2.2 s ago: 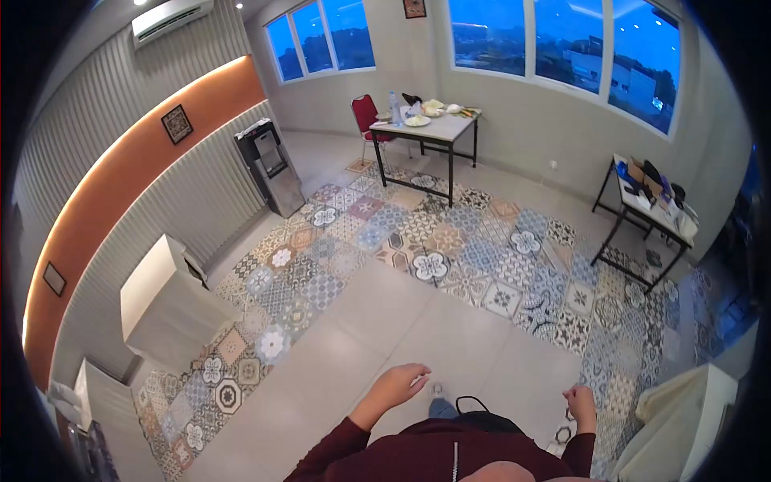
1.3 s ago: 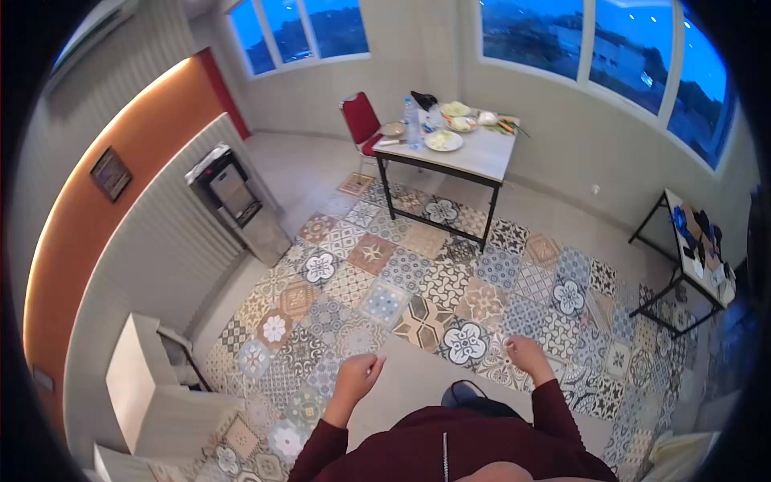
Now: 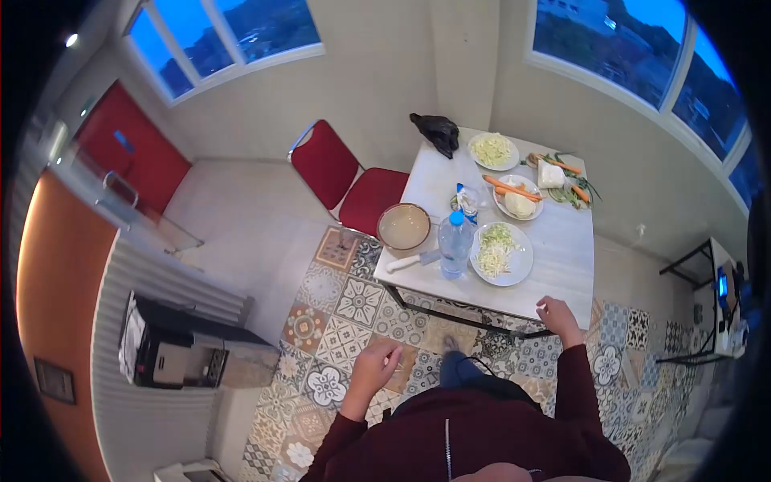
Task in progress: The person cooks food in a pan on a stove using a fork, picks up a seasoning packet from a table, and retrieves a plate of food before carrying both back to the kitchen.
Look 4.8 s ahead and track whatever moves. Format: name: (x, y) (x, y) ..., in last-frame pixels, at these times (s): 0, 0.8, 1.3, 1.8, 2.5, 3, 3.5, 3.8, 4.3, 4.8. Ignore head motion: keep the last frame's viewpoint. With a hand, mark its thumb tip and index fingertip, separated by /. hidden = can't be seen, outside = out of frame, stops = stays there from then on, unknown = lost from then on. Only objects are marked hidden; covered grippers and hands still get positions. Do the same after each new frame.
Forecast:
red seasoning packet: hidden (451, 192) (451, 192) (455, 194) (362, 151) (230, 220) (209, 191) (197, 165) (166, 181) (147, 183)
left hand: (400, 353)/(396, 354) (355, 273)/(353, 276) (357, 265)/(355, 268) (362, 265)/(361, 267) (339, 203)/(338, 192) (226, 231)/(226, 233) (205, 198)/(206, 201) (192, 174)/(192, 175) (165, 184)/(165, 187) (147, 185)/(147, 188)
right hand: (538, 311)/(540, 307) (458, 208)/(465, 203) (464, 216)/(468, 214) (468, 208)/(469, 209) (384, 147)/(385, 146) (232, 217)/(237, 215) (210, 191)/(212, 190) (198, 165)/(198, 163) (181, 161)/(183, 161) (177, 145)/(178, 145)

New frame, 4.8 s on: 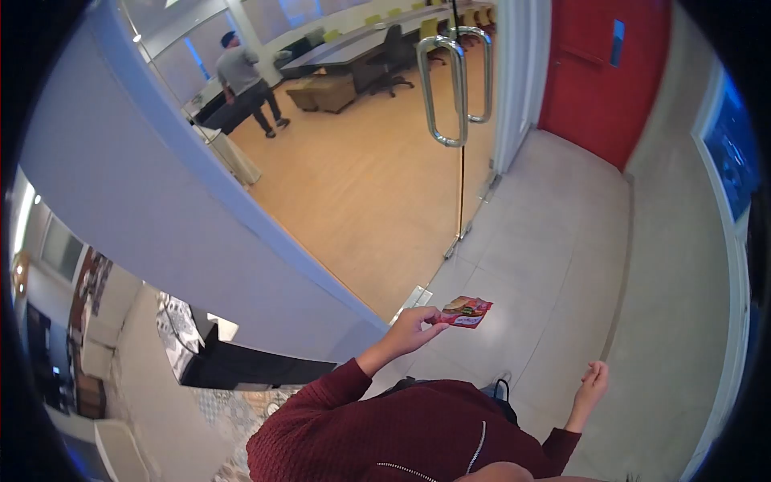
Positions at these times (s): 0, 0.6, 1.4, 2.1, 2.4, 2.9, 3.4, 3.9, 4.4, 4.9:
red seasoning packet: (465, 312) (495, 234) (472, 160) (541, 195) (547, 167) (538, 151) (513, 131) (492, 129) (495, 115) (513, 84)
glass door with chrome handle: (479, 96) (479, 96) (484, 44) (500, 52) (514, 49) (552, 44) (557, 44) (542, 60) (548, 70) (570, 81)
left hand: (447, 325)/(441, 323) (493, 253)/(486, 261) (476, 175)/(474, 181) (552, 208)/(551, 216) (555, 181)/(553, 186) (546, 162)/(544, 167) (517, 142)/(514, 146) (492, 137)/(489, 139) (494, 119)/(493, 122) (507, 86)/(506, 86)
right hand: (594, 363)/(593, 366) (588, 178)/(591, 179) (467, 49)/(472, 52) (472, 51)/(476, 57) (490, 55)/(494, 61) (539, 66)/(543, 66) (575, 74)/(574, 75) (578, 73)/(586, 77) (594, 83)/(597, 83) (607, 93)/(610, 94)

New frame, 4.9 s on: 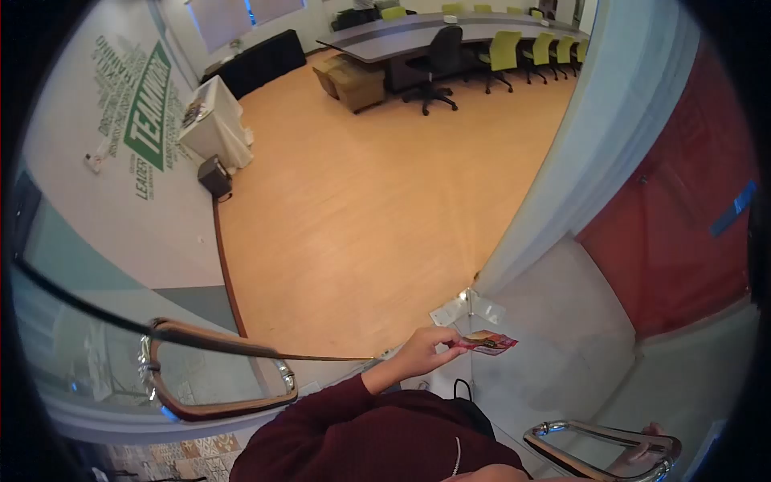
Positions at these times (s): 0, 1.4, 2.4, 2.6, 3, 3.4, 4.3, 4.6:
red seasoning packet: (488, 342) (288, 105) (227, 99) (225, 99) (213, 93) (200, 107) (199, 118) (199, 114)
left hand: (460, 350)/(460, 347) (285, 111)/(284, 113) (224, 102)/(224, 104) (222, 101)/(222, 103) (210, 95)/(210, 96) (197, 109)/(198, 109) (197, 119)/(198, 120) (197, 115)/(198, 115)
right hand: (648, 439)/(652, 438) (417, 164)/(419, 167) (278, 95)/(279, 97) (274, 90)/(276, 92) (247, 83)/(247, 85) (216, 94)/(215, 97) (211, 107)/(215, 109) (213, 104)/(215, 106)

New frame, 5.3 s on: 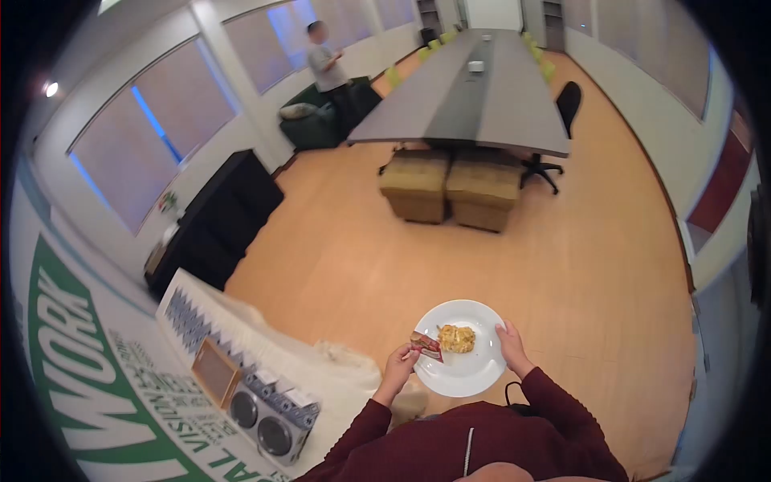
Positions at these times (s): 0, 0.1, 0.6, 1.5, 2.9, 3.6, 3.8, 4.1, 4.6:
red seasoning packet: (426, 346) (478, 332) (626, 289) (644, 303) (606, 272) (548, 257) (554, 235) (639, 261) (597, 324)
white plate with fried food: (459, 347) (509, 337) (641, 340) (626, 349) (582, 319) (516, 302) (520, 278) (608, 302) (531, 347)
glass door with chrome handle: hidden hidden (736, 295) (736, 295) (736, 295) (684, 284) (692, 232) (734, 209) (614, 122)
left hand: (417, 352)/(420, 350) (469, 335)/(472, 335) (615, 294)/(616, 296) (637, 298)/(638, 302) (593, 263)/(597, 270) (536, 245)/(542, 252) (539, 226)/(544, 234) (629, 247)/(632, 255) (581, 298)/(590, 306)
right hand: (497, 327)/(493, 326) (548, 320)/(542, 319) (668, 349)/(663, 344) (634, 388)/(634, 382) (695, 378)/(703, 385) (664, 355)/(676, 376) (691, 275)/(712, 286) unknown

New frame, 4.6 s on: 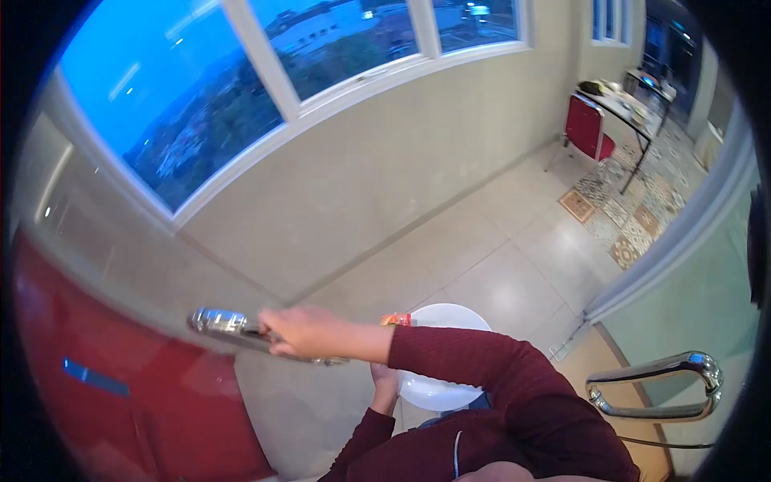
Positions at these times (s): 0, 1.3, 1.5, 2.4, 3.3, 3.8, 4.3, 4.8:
red seasoning packet: (396, 321) (605, 171) (612, 145) (688, 128) (717, 125) hidden hidden hidden
white plate with fried food: (443, 357) (619, 205) (626, 170) (696, 143) (721, 133) hidden hidden hidden
left hand: (386, 344)/(387, 335) (595, 169)/(597, 174) (604, 142)/(606, 147) (682, 124)/(684, 127) (713, 121)/(714, 124) (729, 120)/(729, 122) unknown
right hand: (290, 331)/(279, 312) (654, 214)/(645, 215) (656, 179)/(649, 182) (714, 156)/(710, 156) (732, 142)/(730, 142) unknown

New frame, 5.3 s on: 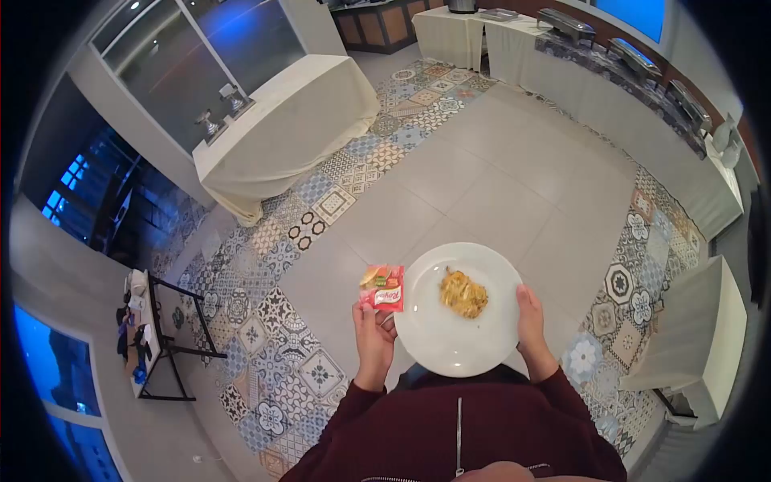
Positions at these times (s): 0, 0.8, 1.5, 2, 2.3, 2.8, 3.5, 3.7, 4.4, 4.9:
red seasoning packet: (382, 288) (385, 72) (359, 30) (380, 14) (373, 9) (366, 3) (351, 2) (345, 3) (333, 1) (318, 3)
white plate with fried food: (461, 308) (422, 78) (381, 30) (398, 14) (390, 8) (380, 3) (364, 0) (358, 0) outside (328, 1)
left hand: (363, 304)/(371, 298) (374, 74)/(378, 75) (352, 31)/(355, 32) (374, 14)/(376, 15) (368, 10)/(370, 11) (362, 4)/(363, 4) (348, 3)/(349, 3) (343, 4)/(344, 4) (330, 2)/(331, 2) (317, 4)/(318, 4)
right hand: (521, 288)/(507, 289) (456, 74)/(450, 78) (402, 25)/(400, 28) (415, 11)/(414, 14) (404, 4)/(403, 6) outside/(391, 1) outside outside outside outside

